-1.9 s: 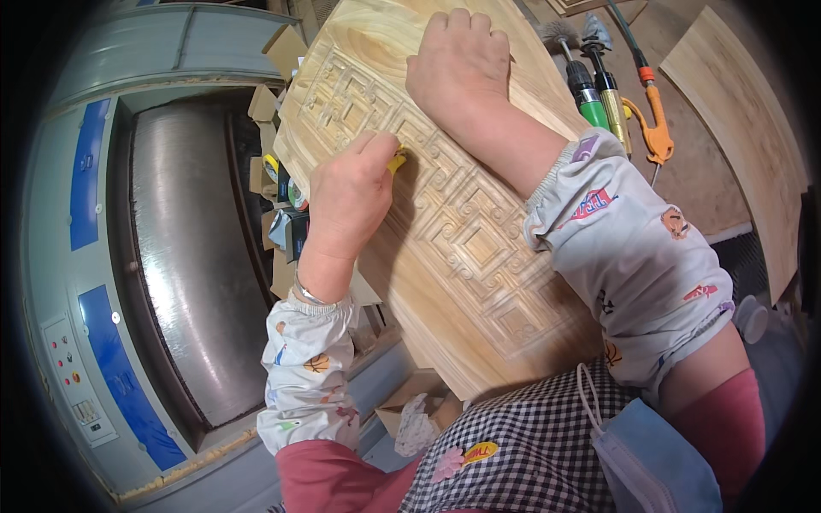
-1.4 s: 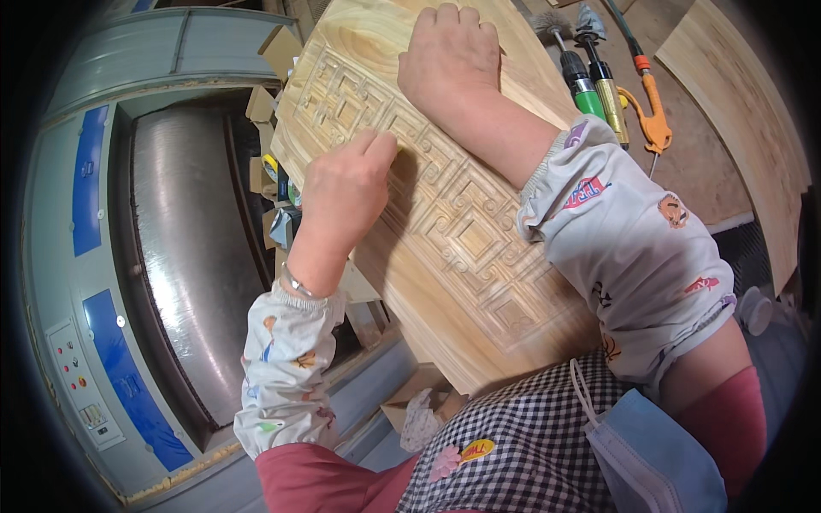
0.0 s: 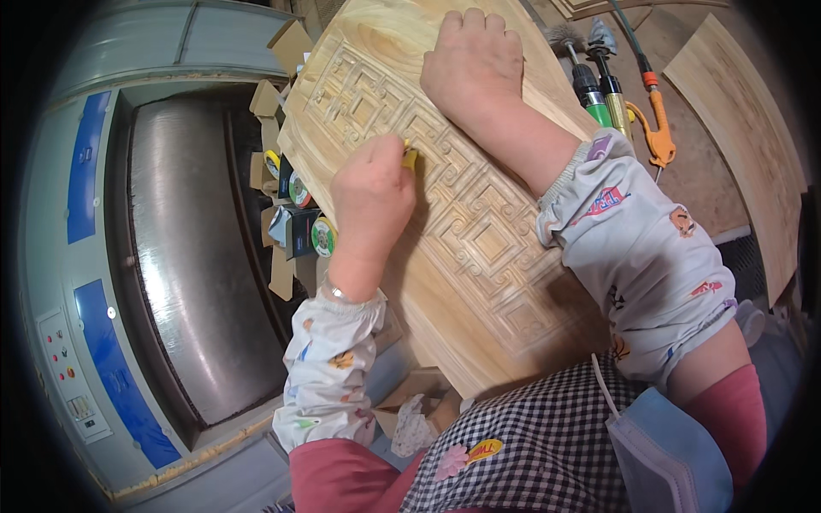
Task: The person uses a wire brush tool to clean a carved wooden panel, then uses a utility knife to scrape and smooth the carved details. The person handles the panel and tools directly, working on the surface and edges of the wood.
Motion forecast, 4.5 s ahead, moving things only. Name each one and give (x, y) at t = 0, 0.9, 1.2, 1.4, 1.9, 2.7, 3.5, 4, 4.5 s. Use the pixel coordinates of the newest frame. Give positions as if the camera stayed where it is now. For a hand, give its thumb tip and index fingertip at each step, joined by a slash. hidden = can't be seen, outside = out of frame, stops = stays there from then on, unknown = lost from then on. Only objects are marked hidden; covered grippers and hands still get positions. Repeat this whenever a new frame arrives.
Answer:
wide blade with yellow taped grip: hidden hidden hidden hidden hidden (439, 118) (441, 151) (440, 140) (429, 144)
left hand: (397, 163)/(396, 158) (384, 170)/(377, 169) (396, 169)/(393, 166) (399, 175)/(396, 172) (376, 155)/(369, 159) (356, 158)/(348, 151) (367, 159)/(357, 145) stops
right hand: (443, 55)/(458, 29) (449, 49)/(455, 33) (450, 49)/(454, 35) (450, 48)/(455, 32) (418, 40)/(434, 9) (435, 125)/(429, 119) (437, 164)/(430, 157) (433, 151)/(430, 144) (424, 151)/(426, 148)

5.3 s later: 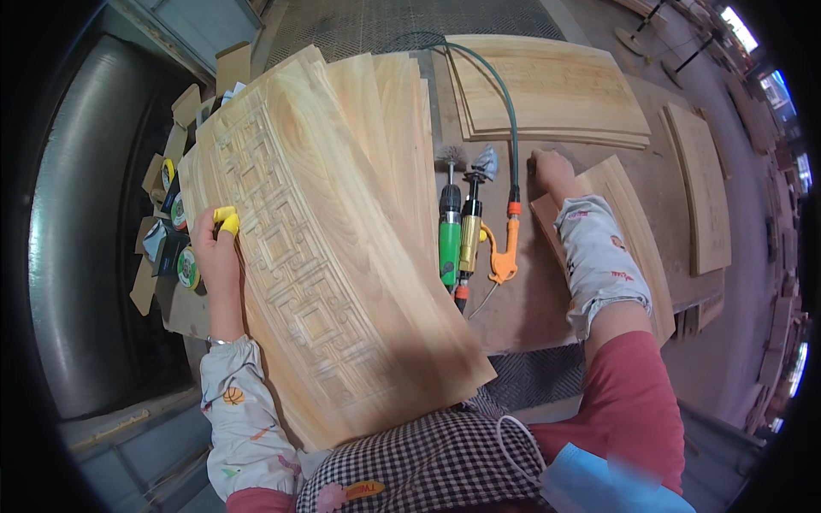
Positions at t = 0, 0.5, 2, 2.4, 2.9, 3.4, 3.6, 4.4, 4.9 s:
thin pointed stick tool: hidden (530, 137) (264, 244) (263, 246) (259, 235) (253, 256) (274, 252) (269, 257) (229, 243)
left hand: (227, 226)/(224, 210) (229, 213)/(232, 198) (249, 262)/(250, 249) (243, 268)/(249, 250) (245, 256)/(247, 239) (240, 272)/(244, 248) (255, 278)/(260, 257) (278, 289)/(267, 269) (232, 262)/(222, 240)
right hand: (536, 161)/(535, 161) (533, 176)/(524, 150) (261, 351)/(256, 324) (260, 350)/(256, 324) (249, 339)/(251, 319) (245, 322)/(253, 259) (250, 316)/(266, 269) (255, 334)/(258, 279) (334, 202)/(355, 161)

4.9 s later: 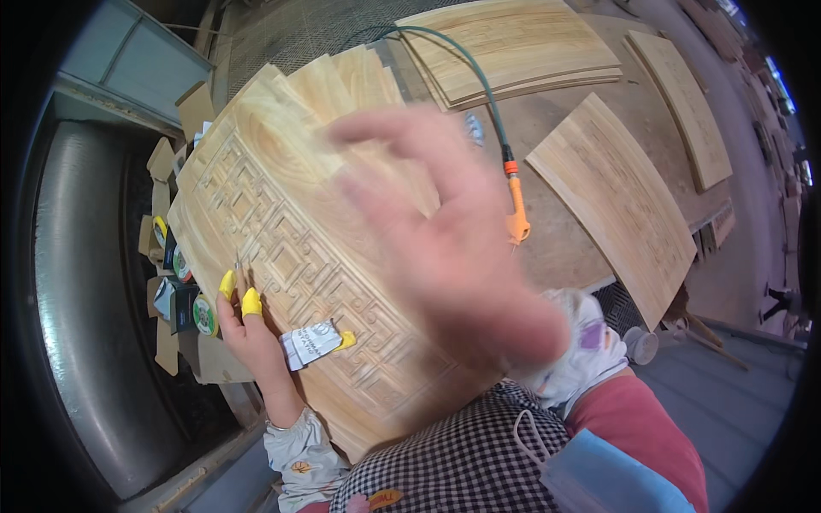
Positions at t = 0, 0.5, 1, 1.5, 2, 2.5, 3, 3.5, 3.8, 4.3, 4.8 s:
thin pointed stick tool: (240, 277) (239, 275) (234, 270) (235, 263) (276, 311) hidden hidden hidden hidden hidden hidden
utility knife blade with yellow handle: hidden hidden hidden hidden (546, 115) (320, 215) (239, 275) (274, 268) stops
left hand: (247, 295)/(232, 276) (247, 289)/(232, 271) (247, 286)/(230, 268) (248, 280)/(231, 262) (281, 311)/(280, 299) (240, 302)/(231, 279) (236, 301)/(234, 275) (261, 290)/(261, 276) (261, 297)/(264, 278) (265, 285)/(263, 278) (264, 285)/(262, 276)
right hand: (342, 193)/(352, 146) (511, 191)/(509, 171) (494, 188)/(490, 174) (503, 185)/(504, 174) (545, 123)/(537, 121) (334, 227)/(331, 223) (280, 325)/(265, 287) (286, 332)/(278, 277) stops

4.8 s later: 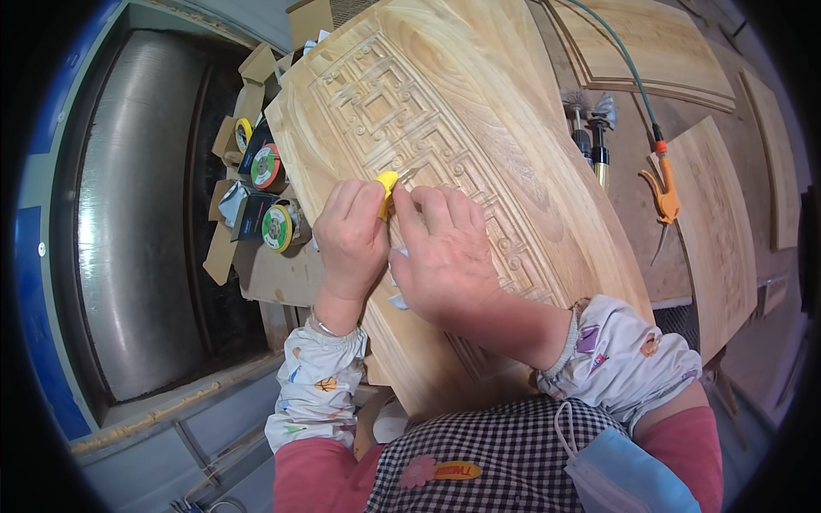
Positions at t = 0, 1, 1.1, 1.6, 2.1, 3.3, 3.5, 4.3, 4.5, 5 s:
utility knife blade with yellow handle: (402, 180) (401, 178) (402, 176) (397, 185) (397, 186) (397, 185) (397, 185) (358, 189) (406, 209) (455, 146)
left hand: (381, 200)/(384, 189) (377, 199)/(383, 189) (374, 203)/(382, 188) (378, 213)/(379, 203) (377, 205)/(381, 196) (373, 206)/(379, 191) (377, 204)/(379, 192) (338, 187)/(341, 162) (389, 179)/(393, 147) (348, 152)/(339, 136)
right hand: (400, 253)/(406, 190) (397, 252)/(406, 188) (398, 255)/(405, 189) (402, 261)/(402, 199) (399, 261)/(399, 199) (398, 262)/(398, 199) (401, 260)/(400, 200) (405, 231)/(401, 202) (420, 188)/(406, 188) (470, 143)/(464, 134)

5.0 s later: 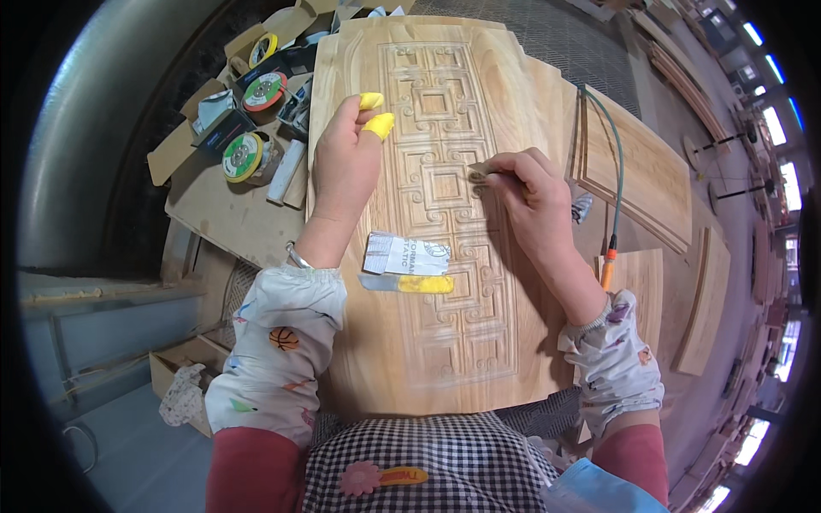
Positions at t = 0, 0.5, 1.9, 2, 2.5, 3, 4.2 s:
utility knife blade with yellow handle: (480, 173) (452, 178) stops
right hand: (493, 177)/(494, 168) (469, 183)/(472, 181) stops

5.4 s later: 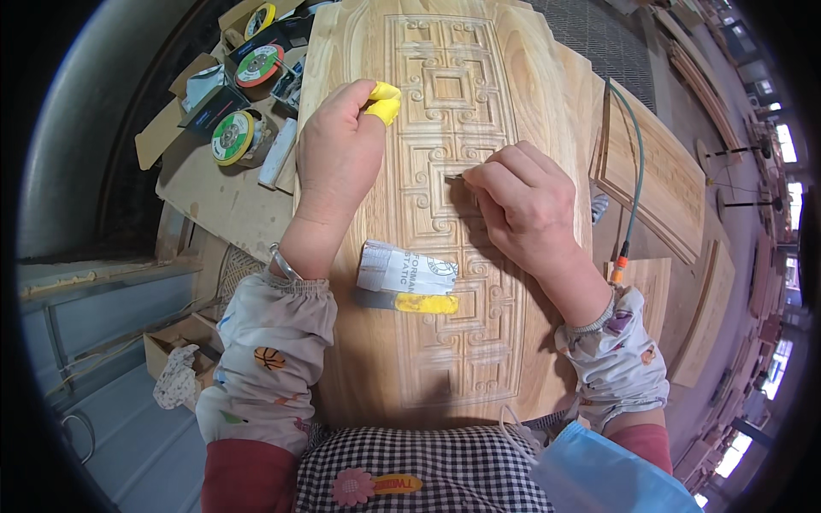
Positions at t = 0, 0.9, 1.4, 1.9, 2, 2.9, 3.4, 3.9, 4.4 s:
utility knife blade with yellow handle: (457, 177) (457, 175) (459, 177) (458, 175) (460, 172) (457, 179) (461, 173) (506, 157) (598, 232)
right hand: (487, 185)/(487, 187) (476, 181)/(483, 182) (487, 187)/(488, 186) (483, 184)/(488, 184) (483, 180)/(486, 180) (485, 187)/(489, 188) (483, 181)/(487, 182) (538, 170)/(538, 167) (594, 229)/(602, 227)

